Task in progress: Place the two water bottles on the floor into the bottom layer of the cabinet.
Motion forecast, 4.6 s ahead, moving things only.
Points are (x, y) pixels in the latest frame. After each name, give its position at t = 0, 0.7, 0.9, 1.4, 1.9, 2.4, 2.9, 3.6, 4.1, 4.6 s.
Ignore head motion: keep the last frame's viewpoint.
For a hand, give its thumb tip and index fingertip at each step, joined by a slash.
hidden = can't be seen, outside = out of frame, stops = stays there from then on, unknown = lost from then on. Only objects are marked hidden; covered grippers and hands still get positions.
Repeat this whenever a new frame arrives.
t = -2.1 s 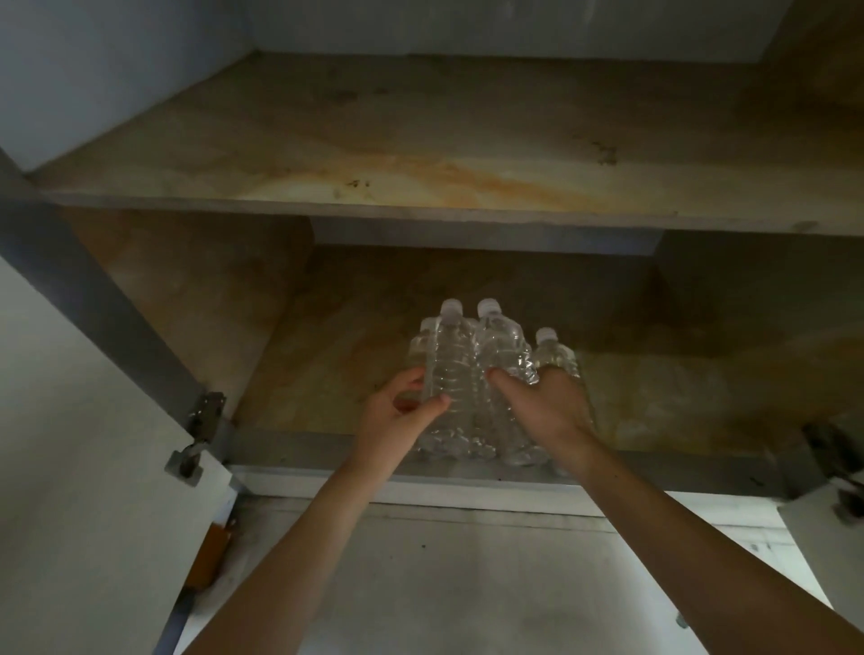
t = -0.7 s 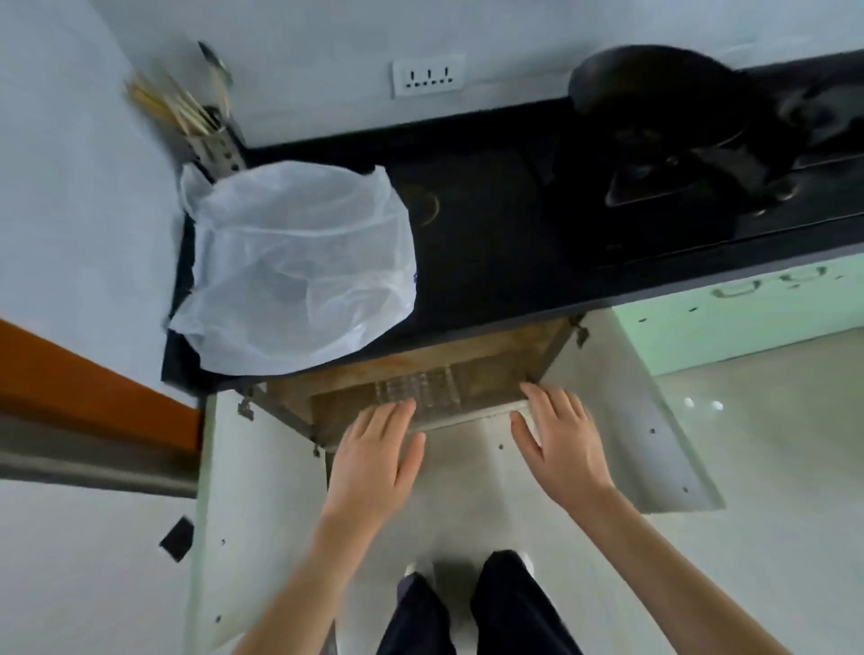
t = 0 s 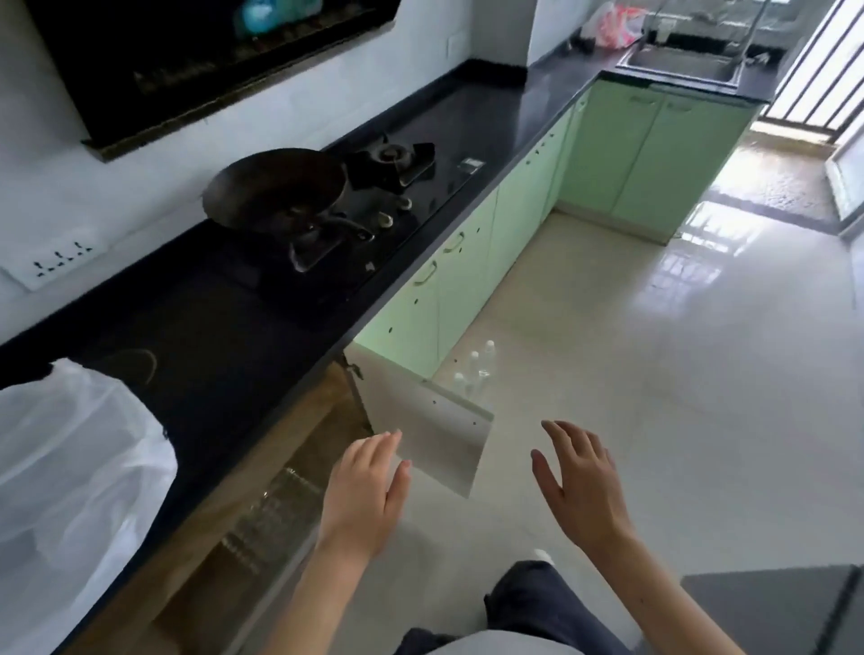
clear water bottle with white cap: (473, 370) (473, 370) (473, 370) (473, 370) (473, 370) (473, 370) (473, 370) (471, 370) (519, 336) (591, 215)
clear water bottle with white cap: (487, 359) (487, 359) (487, 359) (487, 359) (487, 359) (487, 359) (487, 359) (486, 354) (526, 306) (578, 185)
left hand: (407, 454)/(401, 440) (596, 281)/(580, 279) (586, 247)/(569, 249) (545, 179)/(525, 180) (584, 218)/(559, 235) (531, 307)/(512, 315) (483, 368)/(463, 373) (479, 370)/(468, 373) (530, 337)/(520, 340) (608, 214)/(591, 227)
right hand: (537, 452)/(546, 431) (667, 277)/(664, 275) (645, 244)/(642, 242) (587, 170)/(576, 166) (581, 181)/(557, 182) (533, 279)/(516, 275) (497, 356)/(482, 346) (492, 364)/(483, 354) (534, 317)/(523, 309) (591, 203)/(575, 192)

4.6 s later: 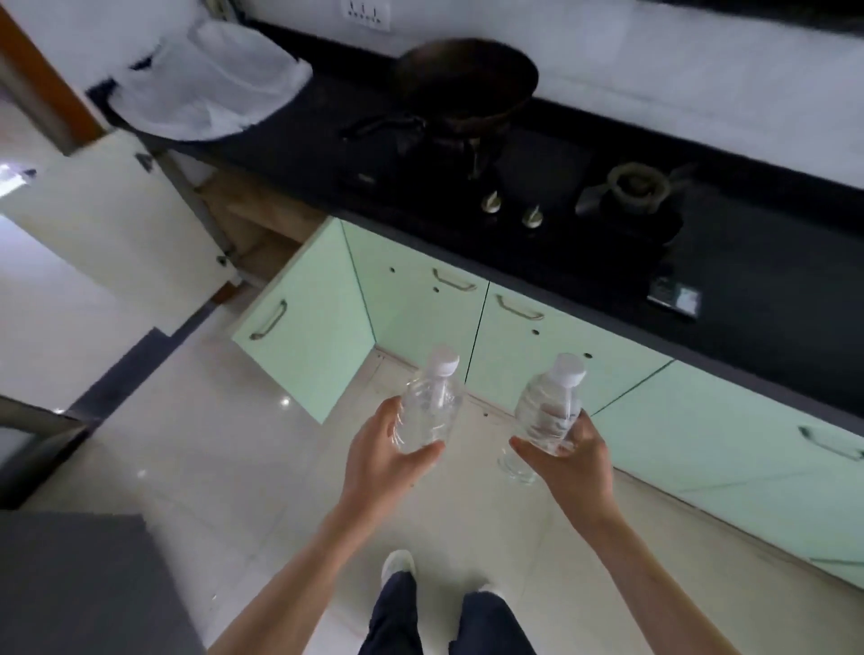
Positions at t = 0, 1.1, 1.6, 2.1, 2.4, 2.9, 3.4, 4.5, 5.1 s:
clear water bottle with white cap: (425, 412) outside outside outside outside (39, 162) (179, 234) (261, 258) (262, 256)
clear water bottle with white cap: (543, 419) (103, 544) (30, 439) outside (66, 224) (130, 207) (237, 268) (315, 279) (315, 276)
left hand: (438, 450)/(417, 422) outside outside outside outside (67, 199)/(66, 190) (195, 255)/(190, 249) (274, 260)/(271, 264) (276, 257)/(268, 261)
right hand: (512, 451)/(536, 420) (81, 599)/(119, 539) (14, 472)/(40, 434) outside/(4, 250) (46, 237)/(74, 228) (119, 217)/(137, 214) (228, 274)/(241, 271) (310, 271)/(320, 276) (315, 269)/(318, 277)

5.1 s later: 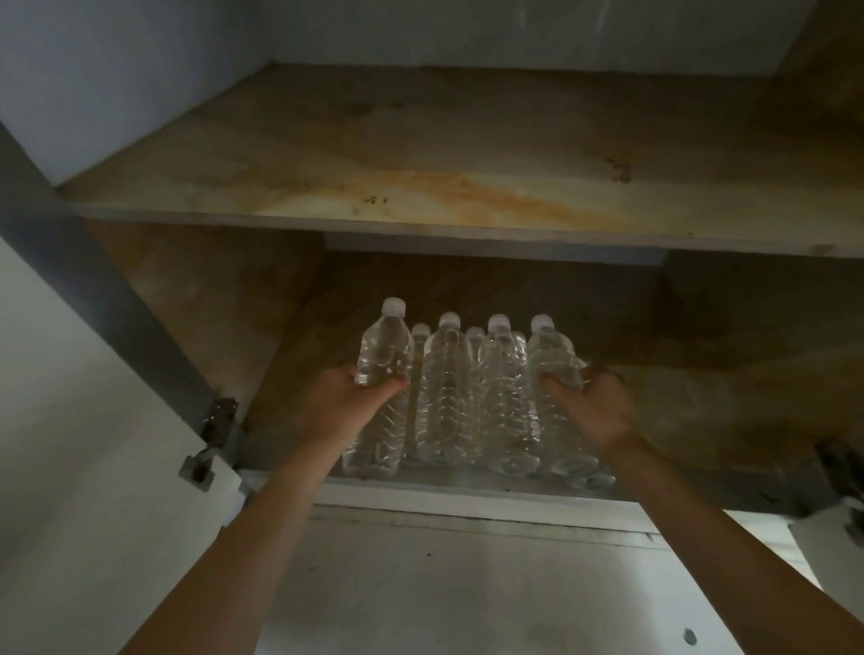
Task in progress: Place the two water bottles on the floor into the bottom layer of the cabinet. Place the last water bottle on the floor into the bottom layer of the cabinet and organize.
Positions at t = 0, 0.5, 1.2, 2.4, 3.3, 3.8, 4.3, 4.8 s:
clear water bottle with white cap: (381, 388) (347, 385) (345, 397) hidden hidden hidden hidden hidden
left hand: (405, 376)/(383, 398) (374, 364)/(348, 393) (355, 383)/(344, 404) unknown

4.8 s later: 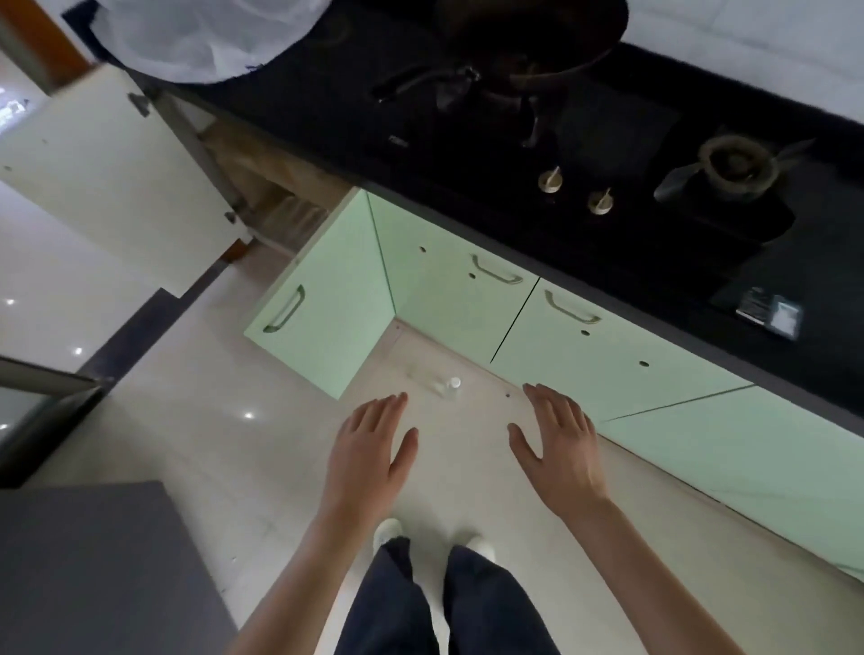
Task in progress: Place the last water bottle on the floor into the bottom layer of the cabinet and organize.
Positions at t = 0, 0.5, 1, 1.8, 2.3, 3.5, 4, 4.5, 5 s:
clear water bottle with white cap: (451, 389) (451, 389) (453, 387) (458, 411) (504, 402) outside outside (46, 117) (165, 163)
left hand: (413, 429)/(403, 399) (415, 402)/(409, 388) (418, 400)/(415, 388) (413, 424)/(409, 409) (388, 416)/(382, 378) outside outside outside (117, 135)/(143, 136)
right hand: (516, 424)/(530, 394) (463, 408)/(477, 389) (445, 399)/(460, 378) (445, 424)/(460, 409) (473, 433)/(505, 401) outside outside (30, 137)/(57, 121) (151, 175)/(173, 171)

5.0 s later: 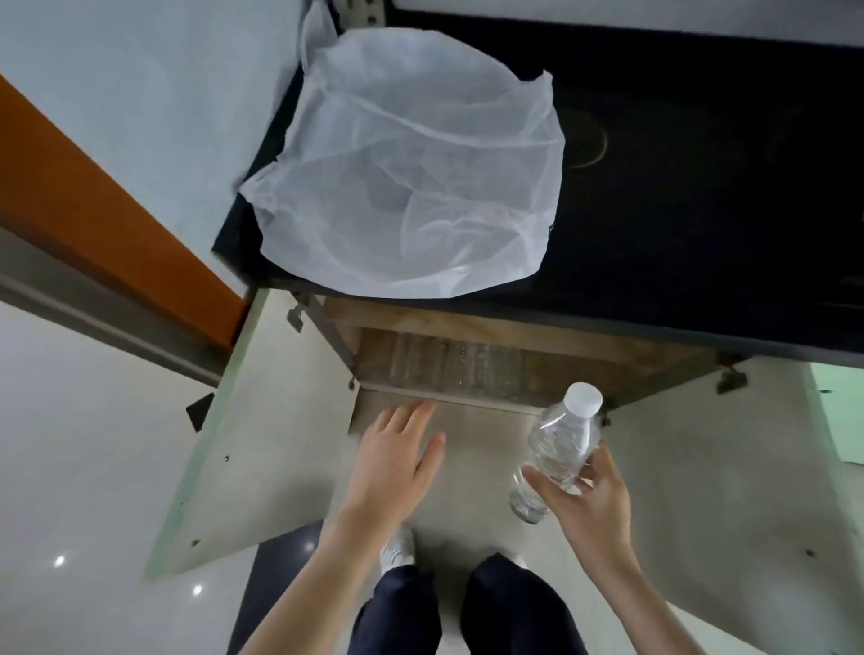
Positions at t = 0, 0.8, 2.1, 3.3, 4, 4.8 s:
clear water bottle with white cap: (555, 452) (467, 390) (447, 357) (453, 361) (452, 356) (452, 353)
left hand: (439, 433)/(430, 401) (420, 377)/(418, 359) (418, 369)/(414, 354) (451, 389)/(449, 364) (448, 382)/(445, 361) (449, 379)/(448, 361)
right hand: (523, 477)/(557, 455) (454, 399)/(464, 383) (430, 350)/(451, 346) (491, 399)/(499, 381) (491, 393)/(501, 376) (475, 386)/(480, 368)

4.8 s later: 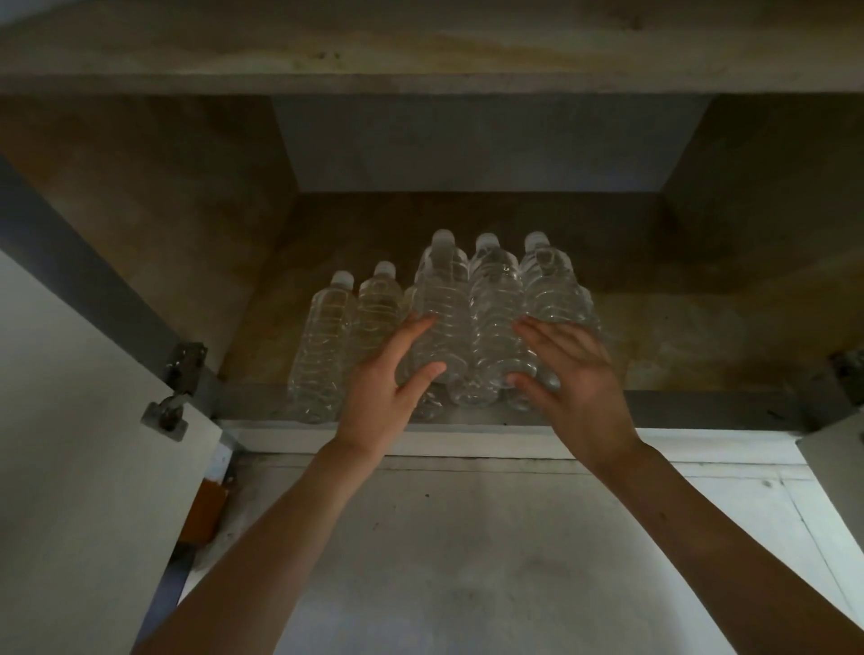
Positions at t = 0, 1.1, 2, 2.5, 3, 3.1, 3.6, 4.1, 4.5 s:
clear water bottle with white cap: (325, 346) (325, 346) (325, 346) (319, 341) (315, 351) (314, 350) (365, 315) (390, 312) (388, 313)
left hand: (442, 363)/(431, 315) (415, 395)/(396, 355) (361, 370)/(340, 328) (346, 360)/(329, 334) (334, 364)/(321, 342) (328, 362)/(315, 341) (388, 331)/(368, 304) (425, 357)/(398, 299) (411, 378)/(385, 306)
right hand: (511, 373)/(519, 323) (460, 364)/(451, 323) (442, 362)/(441, 321) (426, 367)/(421, 327) (450, 356)/(467, 306) (465, 348)/(476, 303) (527, 343)/(530, 318) (525, 358)/(530, 325) (559, 373)/(563, 323)

